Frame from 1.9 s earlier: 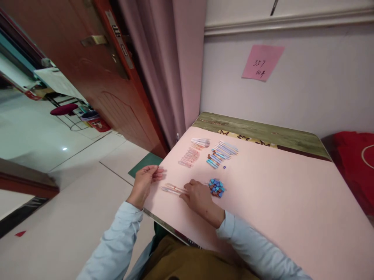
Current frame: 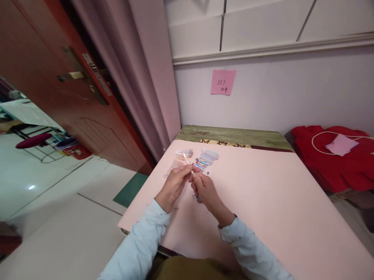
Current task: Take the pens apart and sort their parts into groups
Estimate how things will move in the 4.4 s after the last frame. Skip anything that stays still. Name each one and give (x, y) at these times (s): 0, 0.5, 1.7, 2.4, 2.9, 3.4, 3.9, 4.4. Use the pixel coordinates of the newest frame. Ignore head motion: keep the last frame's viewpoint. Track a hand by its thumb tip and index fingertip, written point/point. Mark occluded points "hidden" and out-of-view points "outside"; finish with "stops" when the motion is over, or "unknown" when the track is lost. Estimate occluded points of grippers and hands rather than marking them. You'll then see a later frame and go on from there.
pale peach pen (barrel): (188, 162) (186, 164) (183, 161) (183, 160) (168, 155) (158, 180) (161, 182) (168, 179)
pen refill with pale tip section: hidden hidden (190, 174) (190, 173) (187, 175) (186, 157) (179, 155) hidden
left hand: (194, 166)/(197, 171) (191, 173)/(193, 178) (189, 165)/(193, 168) (190, 163)/(192, 164) (174, 157)/(175, 155) (166, 181)/(161, 183) (172, 180)/(164, 183) (163, 178)/(159, 180)
right hand: (193, 173)/(191, 183) (186, 181)/(184, 191) (188, 177)/(188, 178) (189, 176)/(189, 175) (189, 176)/(184, 180) (190, 162)/(192, 161) (183, 159)/(181, 159) (173, 191)/(174, 191)

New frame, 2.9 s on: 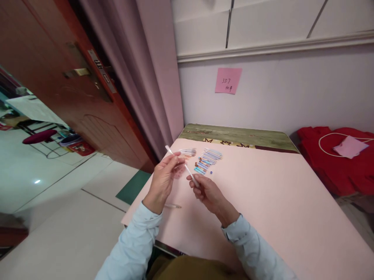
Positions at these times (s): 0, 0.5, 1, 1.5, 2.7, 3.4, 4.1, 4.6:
pale peach pen (barrel): (172, 154) (161, 178) (164, 180) (171, 178) hidden hidden hidden hidden
pale pink pen (barrel): (172, 206) (172, 206) (172, 206) (172, 206) (193, 160) (186, 163) (185, 163) (182, 161)
pen refill with pale tip section: (191, 174) (190, 156) (182, 154) hidden hidden hidden hidden hidden
left hand: (178, 156)/(179, 154) (169, 179)/(164, 181) (174, 179)/(167, 181) (165, 176)/(162, 179) (198, 165)/(201, 167) (194, 168)/(196, 168) (193, 168)/(194, 166) (189, 167)/(191, 167)
right hand: (193, 176)/(188, 179) (194, 161)/(195, 160) (186, 158)/(184, 157) (175, 190)/(176, 190) (204, 173)/(200, 181) (194, 179)/(193, 180) (194, 179)/(191, 177) (192, 177)/(187, 184)

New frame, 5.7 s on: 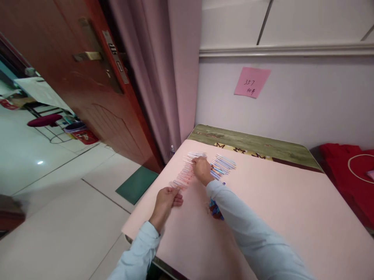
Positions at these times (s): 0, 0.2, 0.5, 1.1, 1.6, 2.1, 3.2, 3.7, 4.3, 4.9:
pile of blue and brown pen caps: (215, 210) (215, 210) (215, 210) (215, 210) (224, 205) (230, 205) stops
left hand: (183, 186)/(178, 192) (182, 187)/(178, 193) (183, 189)/(179, 192) (218, 221)/(210, 201) (224, 216)/(222, 201) (223, 211)/(221, 194) (213, 185)/(216, 186) stops
right hand: (195, 163)/(192, 163) (199, 162)/(196, 161) (257, 178)/(253, 179) (238, 221)/(235, 207) (234, 217)/(234, 201) (229, 182)/(227, 180) (231, 183)/(228, 183) (228, 180)/(224, 179) (231, 181)/(225, 177) (228, 181)/(222, 178)

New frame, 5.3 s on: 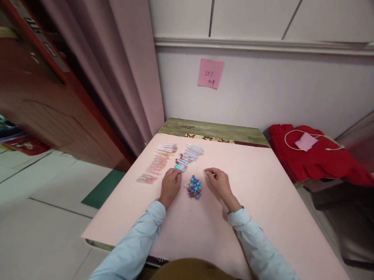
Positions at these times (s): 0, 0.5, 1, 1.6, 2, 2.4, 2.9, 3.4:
left hand: (180, 175)/(183, 175) (192, 177)/(191, 178) (232, 214)/(230, 183) (189, 181)/(190, 172) (192, 198)/(190, 185) (184, 193)/(188, 184) (186, 192)/(188, 182) (189, 192)/(192, 181)
right hand: (208, 172)/(204, 172) (214, 177)/(209, 180) (235, 189)/(229, 168) (209, 189)/(208, 175) (196, 199)/(199, 181) (199, 186)/(199, 176) (202, 181)/(196, 175) (198, 183)/(192, 175)

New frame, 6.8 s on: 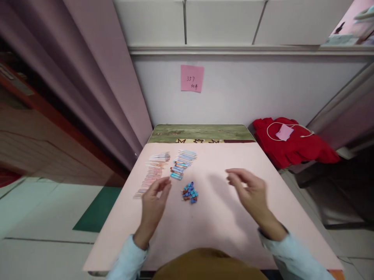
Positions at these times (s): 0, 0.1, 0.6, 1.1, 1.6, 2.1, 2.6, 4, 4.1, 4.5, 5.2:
left hand: (171, 187)/(170, 183) (175, 191)/(173, 187) (188, 205)/(187, 190) (189, 205)/(188, 189) (184, 206)/(181, 190) (175, 191)/(178, 188) (175, 185)/(177, 175) (182, 184)/(185, 182) (180, 188)/(184, 185) (185, 186)/(188, 183) (210, 169)/(209, 181)
right hand: (226, 179)/(223, 177) (216, 180)/(212, 179) (195, 185)/(189, 184) (195, 177)/(191, 175) (194, 168)/(194, 170) (200, 180)/(198, 184) (191, 177)/(185, 173) (201, 182)/(197, 180) (200, 184)/(195, 182) (199, 182)/(196, 183) (208, 170)/(210, 185)

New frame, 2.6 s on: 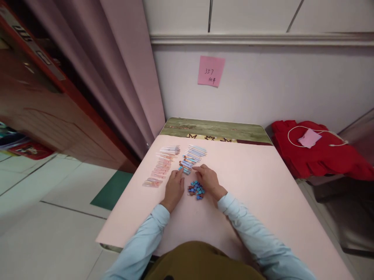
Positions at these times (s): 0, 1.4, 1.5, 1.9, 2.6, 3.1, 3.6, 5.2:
left hand: (182, 178)/(185, 168) (189, 178)/(193, 177) (187, 181)/(191, 179) (192, 180)/(195, 178) (222, 168)/(219, 180) (213, 190)/(210, 199) (215, 190)/(212, 199) (219, 140)/(225, 170)
right hand: (198, 173)/(192, 168) (209, 179)/(204, 176) (207, 181)/(202, 178) (206, 178)/(203, 180) (219, 168)/(219, 183) (211, 190)/(211, 203) (213, 190)/(213, 202) unknown

